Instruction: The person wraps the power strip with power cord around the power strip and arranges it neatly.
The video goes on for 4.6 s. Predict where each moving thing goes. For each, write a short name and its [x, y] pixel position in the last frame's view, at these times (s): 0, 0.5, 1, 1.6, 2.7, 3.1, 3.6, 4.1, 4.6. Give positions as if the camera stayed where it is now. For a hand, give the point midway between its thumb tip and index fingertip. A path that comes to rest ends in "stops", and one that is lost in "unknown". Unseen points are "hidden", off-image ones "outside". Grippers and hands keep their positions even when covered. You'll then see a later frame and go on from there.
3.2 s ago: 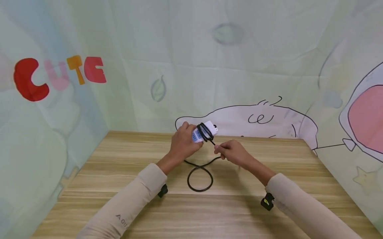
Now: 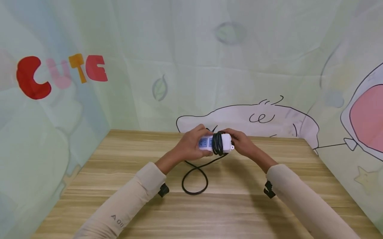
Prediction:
white power strip with black cord: [214, 143] [211, 132] [208, 131] [207, 131] [196, 124] [195, 123] [193, 123] [197, 136] [206, 156]
left hand: [206, 144] [202, 135] [198, 134] [196, 133] [186, 127] [183, 126] [182, 126] [184, 135] [195, 152]
right hand: [214, 134] [217, 137] [210, 141] [207, 142] [204, 145] [202, 147] [206, 154] [211, 149] [209, 142]

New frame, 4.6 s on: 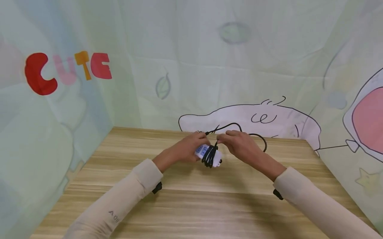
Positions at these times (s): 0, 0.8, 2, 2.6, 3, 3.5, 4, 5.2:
white power strip with black cord: [208, 155] [214, 156] [208, 138] [210, 135] [210, 133] [209, 136] [211, 144] [211, 152]
left hand: [197, 151] [202, 153] [198, 138] [201, 136] [200, 134] [197, 136] [199, 142] [195, 149]
right hand: [211, 141] [208, 142] [222, 148] [213, 152] [209, 160] [207, 165] [207, 161] [212, 148]

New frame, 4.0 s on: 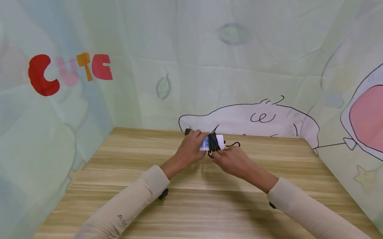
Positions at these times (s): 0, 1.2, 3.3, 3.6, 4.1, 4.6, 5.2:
white power strip with black cord: [211, 143] [211, 151] [216, 136] [213, 132] [204, 125] [203, 129] [202, 132]
left hand: [199, 141] [195, 148] [205, 138] [202, 135] [194, 130] [191, 133] [189, 135]
right hand: [208, 159] [212, 147] [213, 145] [211, 146] [209, 150] [207, 155] [210, 151]

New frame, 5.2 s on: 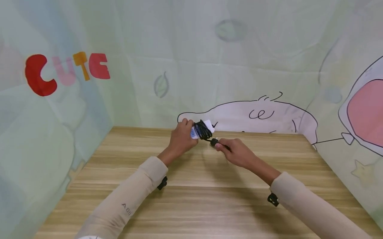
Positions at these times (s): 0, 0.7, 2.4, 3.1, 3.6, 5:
white power strip with black cord: [201, 130] [213, 146] [215, 132] [213, 132] [212, 137] [208, 142]
left hand: [187, 133] [200, 144] [206, 136] [203, 137] [202, 140] [196, 145]
right hand: [209, 148] [211, 137] unknown

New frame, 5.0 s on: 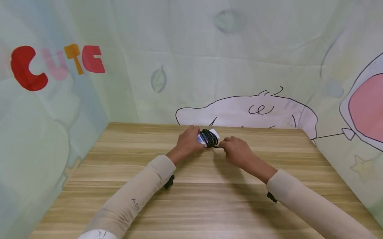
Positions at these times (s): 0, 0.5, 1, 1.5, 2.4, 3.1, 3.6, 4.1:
left hand: [195, 141] [195, 142] [196, 141] [196, 141] [198, 143] [199, 143] [203, 140] [203, 138]
right hand: [215, 148] [210, 140] [205, 132] [204, 132] [204, 129] [206, 128] [208, 130] [210, 130]

